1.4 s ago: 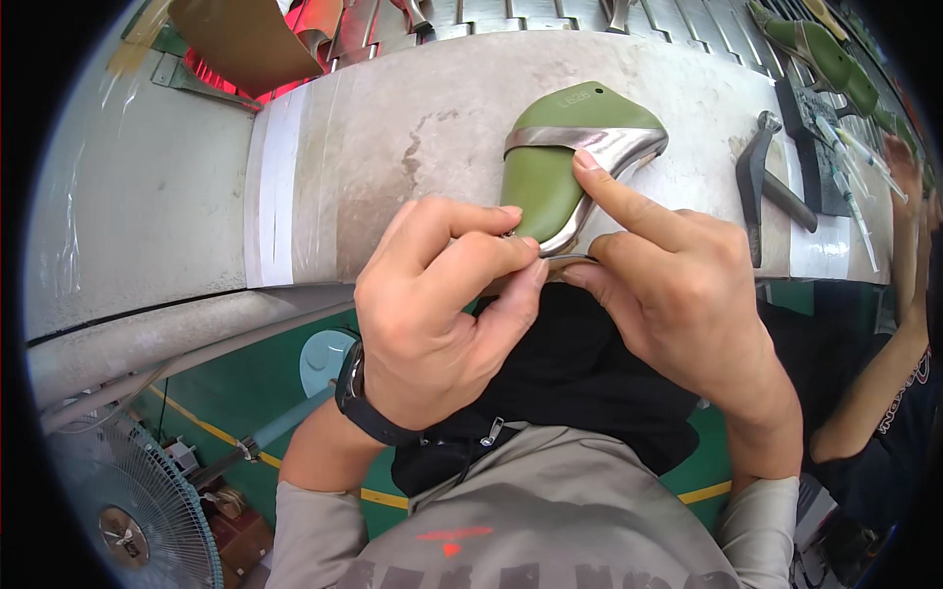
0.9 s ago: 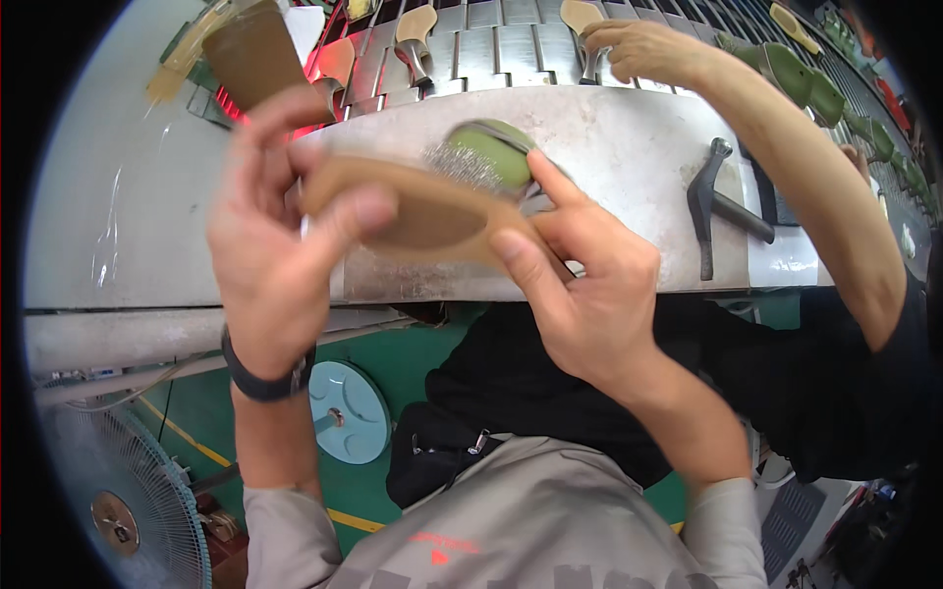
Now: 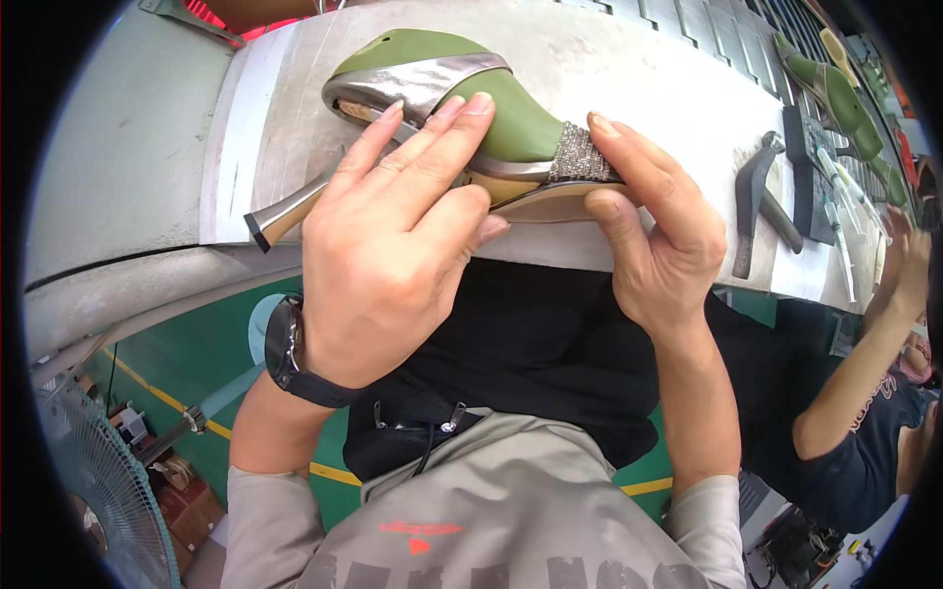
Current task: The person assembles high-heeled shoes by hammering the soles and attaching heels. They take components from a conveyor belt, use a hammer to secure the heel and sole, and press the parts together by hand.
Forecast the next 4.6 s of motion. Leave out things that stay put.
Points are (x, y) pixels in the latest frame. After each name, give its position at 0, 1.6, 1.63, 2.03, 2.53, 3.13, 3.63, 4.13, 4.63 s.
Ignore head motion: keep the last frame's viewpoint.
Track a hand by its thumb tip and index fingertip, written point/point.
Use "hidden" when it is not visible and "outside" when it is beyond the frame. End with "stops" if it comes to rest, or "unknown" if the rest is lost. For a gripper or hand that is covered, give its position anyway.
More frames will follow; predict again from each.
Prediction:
green-lasted silver high-heeled shoe: (464, 140) (498, 152) (506, 163) (586, 152) (560, 174) (500, 176) (498, 174) (488, 164) (545, 177)
left hand: (473, 213)/(466, 196) (385, 71)/(376, 16) (415, 53)/(422, 10) (557, 15)/(567, 8) (549, 69)/(569, 39) outside/(571, 97) outside/(562, 99) (368, 7)/(552, 98) outside/(597, 47)
right hand: (580, 189)/(598, 122) (586, 172)/(574, 182) (584, 184)/(573, 187) (586, 270)/(637, 162) (535, 299)/(570, 179) (536, 227)/(537, 168) (530, 218)/(529, 157) (531, 217)/(526, 159) (577, 94)/(602, 37)

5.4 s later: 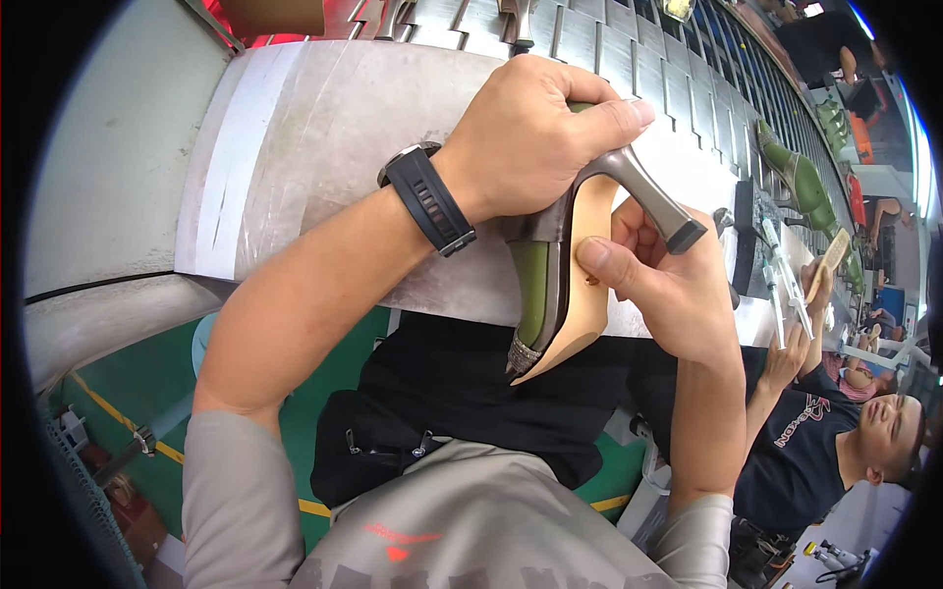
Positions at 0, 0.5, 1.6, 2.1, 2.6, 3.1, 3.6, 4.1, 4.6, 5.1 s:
green-lasted silver high-heeled shoe: (563, 250) (568, 253) (583, 254) (554, 265) (546, 262) (560, 260) (564, 258) (577, 256) (593, 243) (621, 249)
black cobbler's hammer: (723, 221) (723, 221) (723, 221) (723, 221) (723, 221) (723, 221) (723, 221) (723, 221) (723, 221) (708, 272)
left hand: (636, 114)/(620, 132) (642, 108)/(617, 125) (650, 105)/(617, 123) (526, 367)/(504, 273) (528, 304)/(512, 274) (524, 287)/(510, 284) (518, 309)/(520, 293) (543, 282)/(587, 204) (580, 278)/(605, 190) (630, 287)/(659, 174)
right hand: (578, 247)/(610, 246) (575, 195)/(611, 211) (570, 244)/(580, 181) (575, 290)/(607, 194) (566, 267)/(603, 198) (561, 298)/(596, 212) (568, 302)/(600, 222) (600, 293)/(622, 206) (622, 266)/(664, 188) (717, 286)/(714, 240)

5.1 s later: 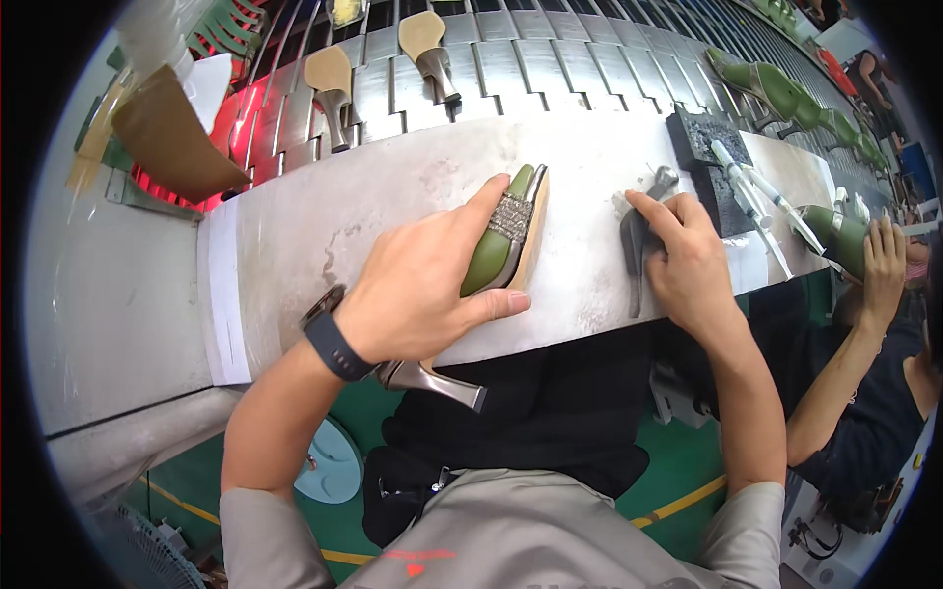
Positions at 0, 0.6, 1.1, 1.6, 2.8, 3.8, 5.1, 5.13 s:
green-lasted silver high-heeled shoe: (486, 268) (487, 271) (491, 273) (480, 274) (437, 296) (447, 285) (453, 237) (456, 251)
black cobbler's hammer: (639, 236) (626, 214) (617, 215) (609, 168) (467, 422) (586, 303) (667, 264) (696, 286)
left hand: (517, 300)/(498, 172) (494, 330)/(494, 182) (488, 341)/(491, 187) (482, 334)/(481, 187) (462, 272)/(455, 190) (485, 285)/(467, 194) (497, 271)/(472, 116) (504, 289)/(483, 129)
right hand: (670, 243)/(638, 194) (559, 221)/(556, 196) (556, 234)/(553, 206) (550, 179)/(547, 168) (422, 401)/(417, 362) (534, 311)/(523, 286) (617, 235)/(602, 198) (648, 261)/(631, 202)

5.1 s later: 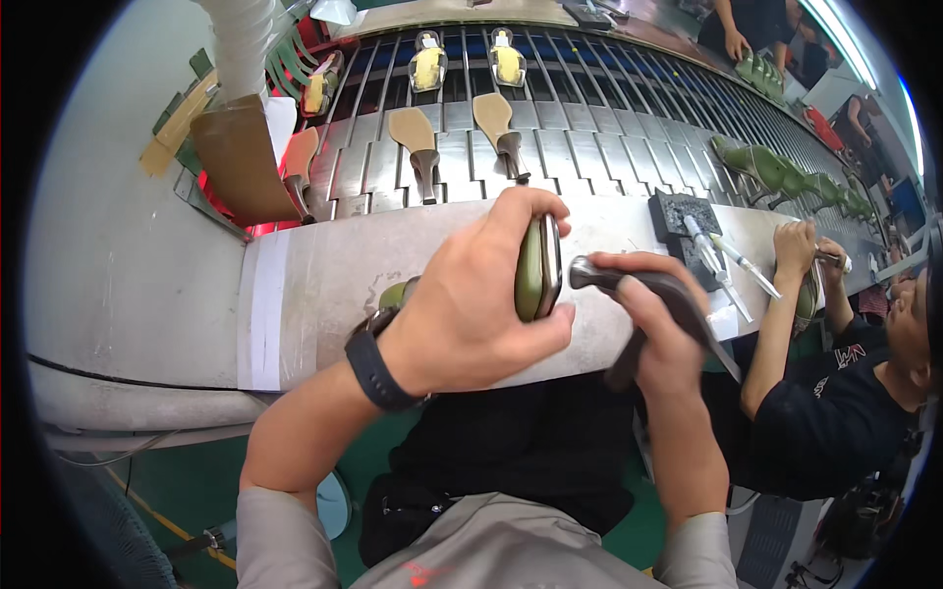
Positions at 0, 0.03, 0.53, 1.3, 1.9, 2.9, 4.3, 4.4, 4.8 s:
green-lasted silver high-heeled shoe: (530, 272) (533, 281) (481, 348) (420, 334) (422, 335) (426, 329) (437, 343) stops
black cobbler's hammer: (660, 302) (677, 309) (684, 339) (558, 399) (531, 441) (599, 324) (498, 261) (497, 260) (457, 240)
left hand: (555, 297)/(550, 199) (560, 308)/(557, 209) (541, 378)/(575, 282) (479, 402)/(448, 360) (460, 387)/(460, 368) (486, 390)/(455, 356) (484, 394)/(479, 376) (484, 398)/(479, 381) (494, 399)/(483, 377)
right hand: (627, 282)/(618, 259) (647, 293)/(638, 259) (635, 356)/(633, 307) (521, 409)/(518, 373) (489, 439)/(482, 402) (601, 311)/(579, 277) (498, 197)/(483, 221) (486, 212)/(474, 234) (430, 206)/(436, 228)

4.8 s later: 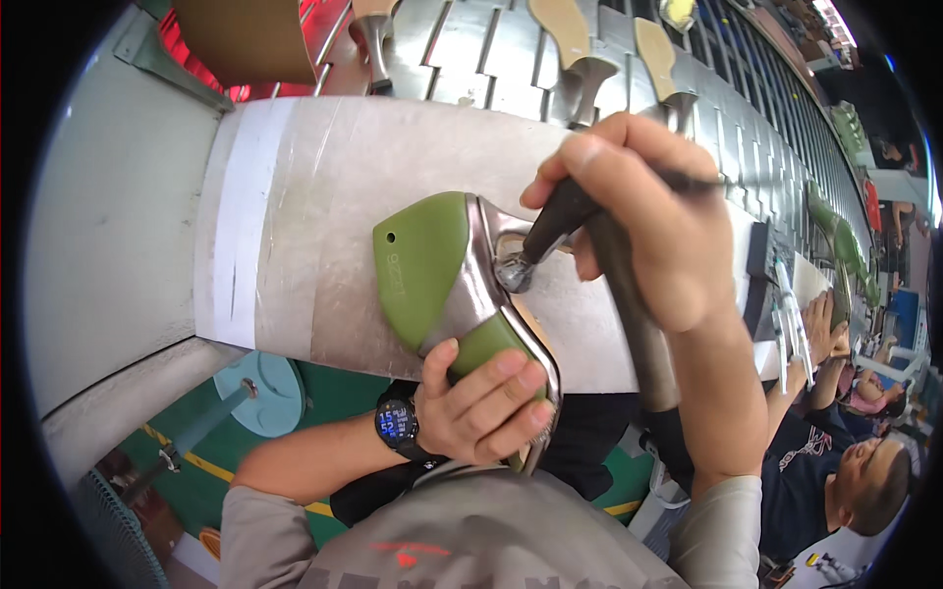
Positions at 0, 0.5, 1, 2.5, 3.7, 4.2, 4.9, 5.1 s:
green-lasted silver high-heeled shoe: (469, 309) (365, 276) (749, 193) (784, 158) stops
black cobbler's hammer: (597, 228) (699, 271) stops
silver shoe upper on green last: (678, 12) (678, 12) (678, 12) outside (313, 330) (380, 260) (536, 338) (627, 423)
tan sole with silver heel: (663, 74) (663, 74) (663, 74) (680, 154) (620, 218) (596, 190) (577, 386) (704, 264)
left hand: (534, 408)/(543, 402) (213, 372)/(255, 274) (453, 316)/(450, 307) (698, 27)/outside (252, 346)/(214, 298) (166, 1)/outside (417, 48)/(632, 129) (751, 322)/(760, 189)
right hand: (571, 154)/(557, 186) (653, 359)/(638, 310) (799, 247)/(775, 208) (721, 221)/(743, 200) (610, 287)/(633, 249) (596, 267)/(611, 254) (587, 419)/(566, 398) (698, 371)/(667, 327)

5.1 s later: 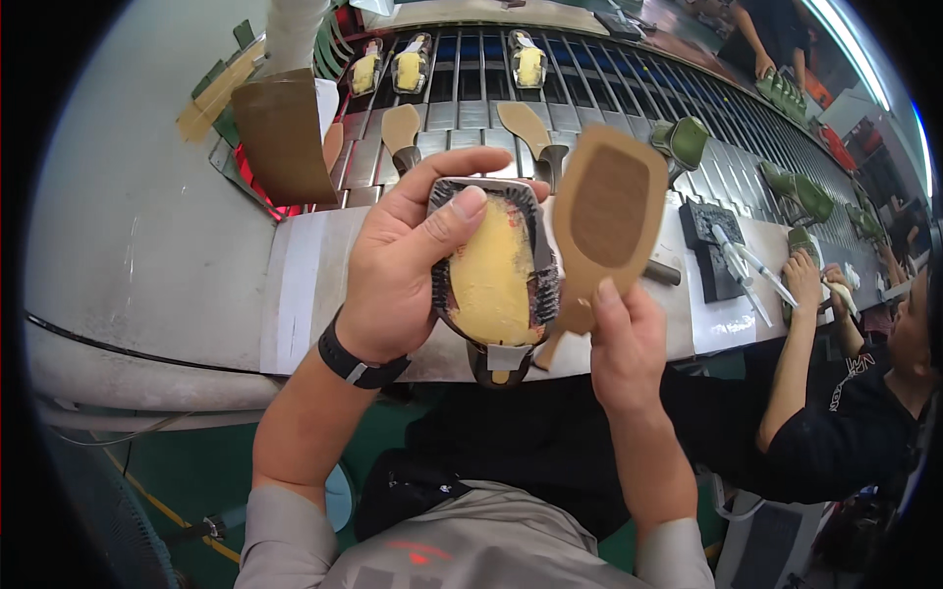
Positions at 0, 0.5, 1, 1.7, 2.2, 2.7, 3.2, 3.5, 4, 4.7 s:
silver shoe upper on green last: (494, 277) (511, 253) (512, 292) (452, 338) (505, 300) (497, 292) (442, 330) (435, 338) (426, 342) (485, 272)
tan sole with silver heel: (601, 236) (576, 183) (559, 401) (526, 381) (579, 288) (572, 316) (473, 410) (408, 401) (363, 383) (462, 343)
left hand: (469, 181)/(501, 152) (467, 143)/(515, 141) (508, 268)/(543, 229) (491, 372)/(546, 284) (511, 173)/(576, 162) (531, 288)/(567, 200) (435, 350)/(458, 329) (396, 335)/(377, 318) (391, 362)/(365, 304) (441, 333)/(456, 300)
right hand: (597, 288)/(569, 274) (568, 227)/(547, 232) (564, 405)/(530, 398) (544, 399)/(507, 402) (614, 262)/(559, 269) (608, 302)/(557, 306) (484, 430)/(475, 437) (437, 442)/(453, 448) (412, 426)/(443, 445) (500, 341)/(518, 330)

